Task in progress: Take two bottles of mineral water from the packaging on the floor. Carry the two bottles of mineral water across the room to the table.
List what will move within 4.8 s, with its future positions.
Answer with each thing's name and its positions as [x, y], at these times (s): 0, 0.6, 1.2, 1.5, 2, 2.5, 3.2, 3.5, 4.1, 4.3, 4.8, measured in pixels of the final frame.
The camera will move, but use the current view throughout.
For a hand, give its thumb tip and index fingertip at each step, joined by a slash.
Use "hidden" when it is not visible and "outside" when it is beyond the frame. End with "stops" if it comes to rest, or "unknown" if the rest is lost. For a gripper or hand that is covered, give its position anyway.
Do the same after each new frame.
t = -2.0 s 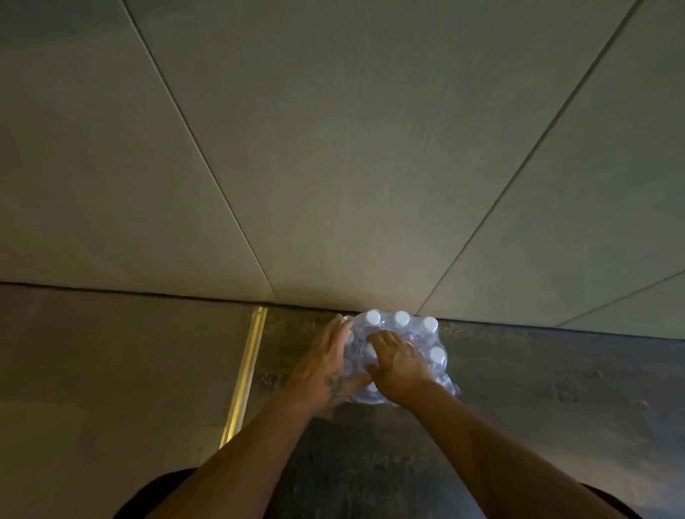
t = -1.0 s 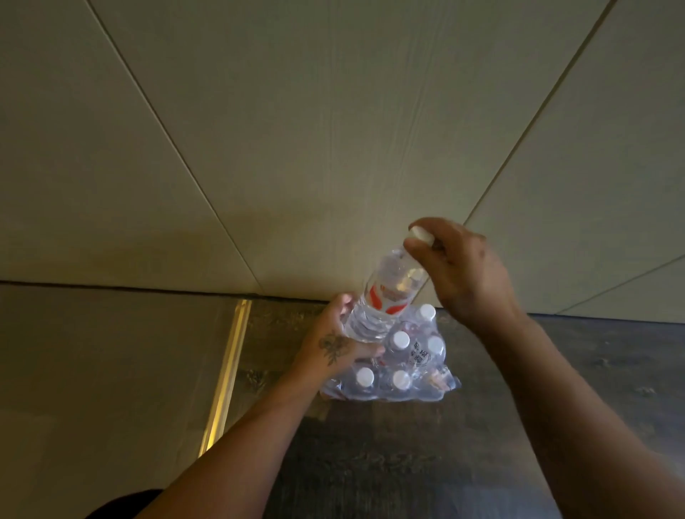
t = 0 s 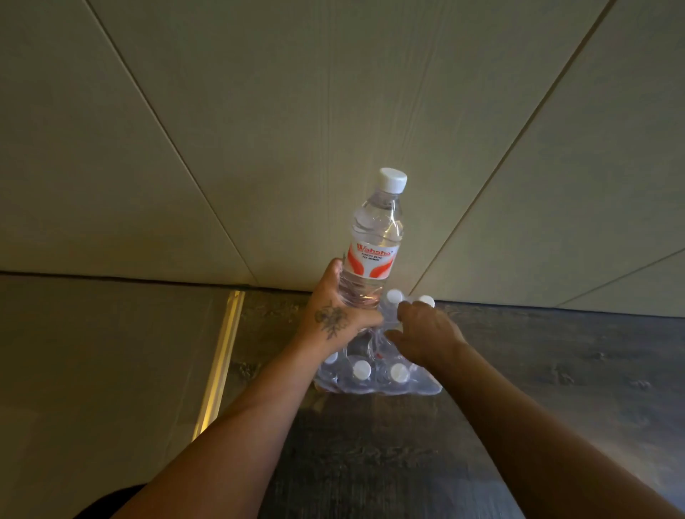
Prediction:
clear water bottle with red and white label: [374, 244] [369, 243] [380, 242] [380, 234] [386, 234] [382, 233] [375, 234] [376, 246] [404, 117] hidden hidden
clear water bottle with red and white label: [395, 330] [395, 311] [414, 271] [410, 274] [420, 262] [413, 263] [453, 258] [466, 254] [622, 145] hidden hidden
left hand: [383, 324]/[366, 273] [378, 316]/[358, 270] [399, 323]/[374, 283] [384, 319]/[369, 275] [391, 317]/[377, 267] [385, 316]/[373, 270] [397, 335]/[373, 271] [409, 354]/[381, 292] [495, 297]/[403, 228] unknown
right hand: [385, 329]/[397, 314] [406, 272]/[422, 276] [424, 229]/[439, 233] [410, 234]/[423, 235] [406, 288]/[413, 236] [371, 295]/[396, 266] [401, 326]/[414, 289] [424, 322]/[433, 288] [544, 296]/[524, 251] unknown

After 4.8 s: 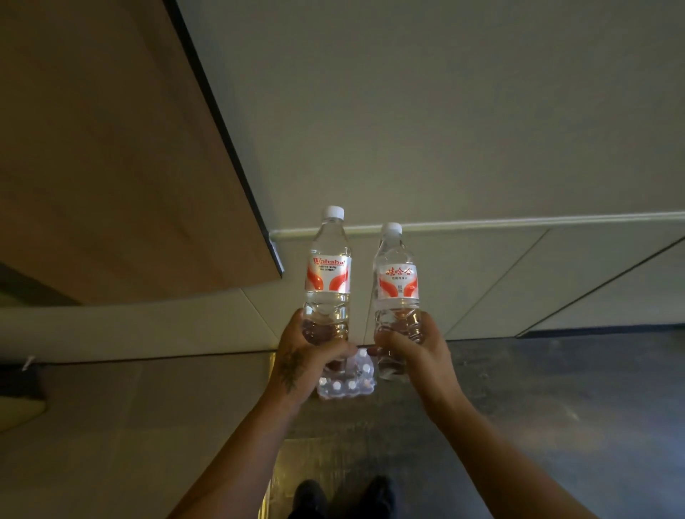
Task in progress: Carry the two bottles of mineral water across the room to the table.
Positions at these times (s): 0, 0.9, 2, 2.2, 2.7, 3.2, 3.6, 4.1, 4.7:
clear water bottle with red and white label: [327, 285] [575, 466] hidden hidden hidden hidden outside hidden outside
clear water bottle with red and white label: [396, 296] outside hidden hidden hidden hidden hidden hidden hidden
left hand: [354, 350]/[336, 319] outside/[538, 485] unknown
right hand: [380, 342]/[391, 317] outside unknown

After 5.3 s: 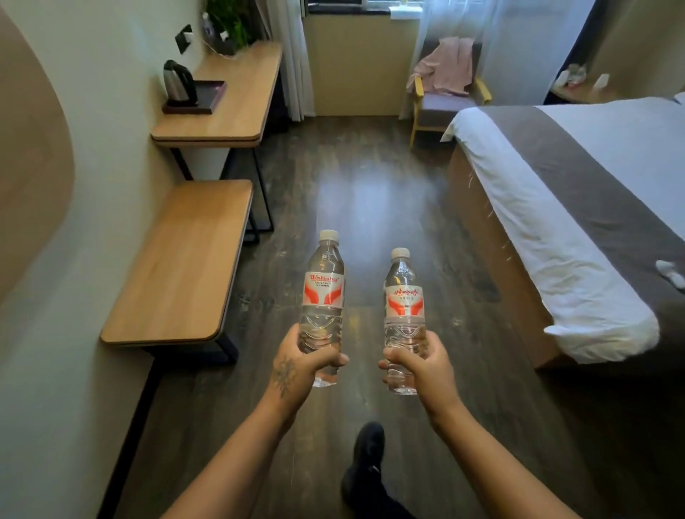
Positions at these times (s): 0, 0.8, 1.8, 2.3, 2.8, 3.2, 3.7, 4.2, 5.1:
clear water bottle with red and white label: [323, 305] [328, 132] [312, 59] [308, 39] [306, 21] [312, 10] [310, 5] outside [244, 13]
clear water bottle with red and white label: [405, 318] [373, 147] [348, 68] [339, 49] [333, 29] [336, 21] [332, 13] [308, 2] [251, 11]
left hand: [344, 359]/[329, 333] [342, 149]/[333, 154] [322, 67]/[315, 75] [317, 45]/[312, 53] [312, 25]/[308, 34] [318, 15]/[313, 23] [316, 8]/[313, 16] [295, 2]/[290, 7] [262, 14]/[255, 24]
right hand: [388, 352]/[401, 334] [363, 160]/[372, 162] [340, 73]/[347, 80] [332, 54]/[338, 60] [326, 32]/[332, 39] [331, 24]/[335, 30] [326, 15]/[331, 21] [304, 3]/[309, 12] [260, 12]/[255, 21]

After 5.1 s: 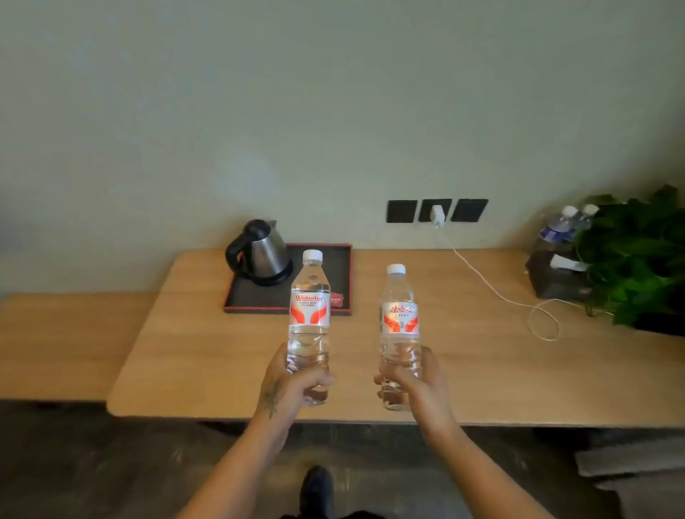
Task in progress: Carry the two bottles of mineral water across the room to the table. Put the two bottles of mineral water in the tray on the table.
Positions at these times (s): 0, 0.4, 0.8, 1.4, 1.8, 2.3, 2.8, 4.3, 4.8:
clear water bottle with red and white label: [309, 323] [278, 316] [271, 289] [291, 256] [304, 231] [319, 226] [323, 239] [315, 225] [317, 227]
clear water bottle with red and white label: [399, 334] [354, 322] [336, 295] [341, 262] [339, 235] [342, 229] [345, 236] [335, 229] [336, 230]
left hand: [332, 382]/[322, 361] [301, 367]/[291, 344] [284, 335]/[284, 322] [306, 276]/[303, 281] [314, 249]/[310, 244] [327, 246]/[318, 233] [328, 257]/[324, 236] [319, 216]/[317, 210] [312, 219]/[321, 208]
right hand: [381, 371]/[393, 353] [339, 360]/[353, 343] [317, 326]/[333, 314] [332, 272]/[340, 277] [330, 250]/[340, 246] [335, 248]/[345, 234] [336, 253]/[346, 236] [339, 218]/[337, 210] [338, 218]/[338, 211]

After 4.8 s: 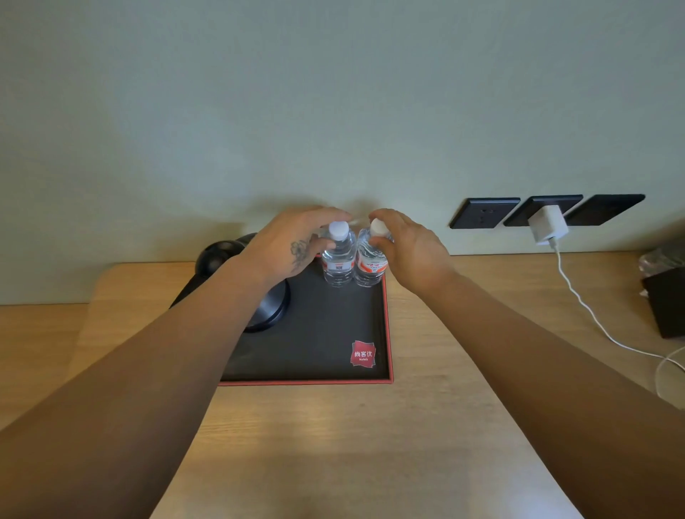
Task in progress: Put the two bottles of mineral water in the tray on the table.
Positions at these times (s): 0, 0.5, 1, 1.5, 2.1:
left hand: [330, 241]/[346, 217] [341, 244]/[339, 227] [346, 260]/[321, 215] [343, 282]/[327, 269] [342, 278]/[329, 266]
right hand: [376, 236]/[373, 217] [378, 236]/[376, 219] [372, 254]/[388, 219] [370, 289]/[386, 272] [371, 280]/[387, 264]

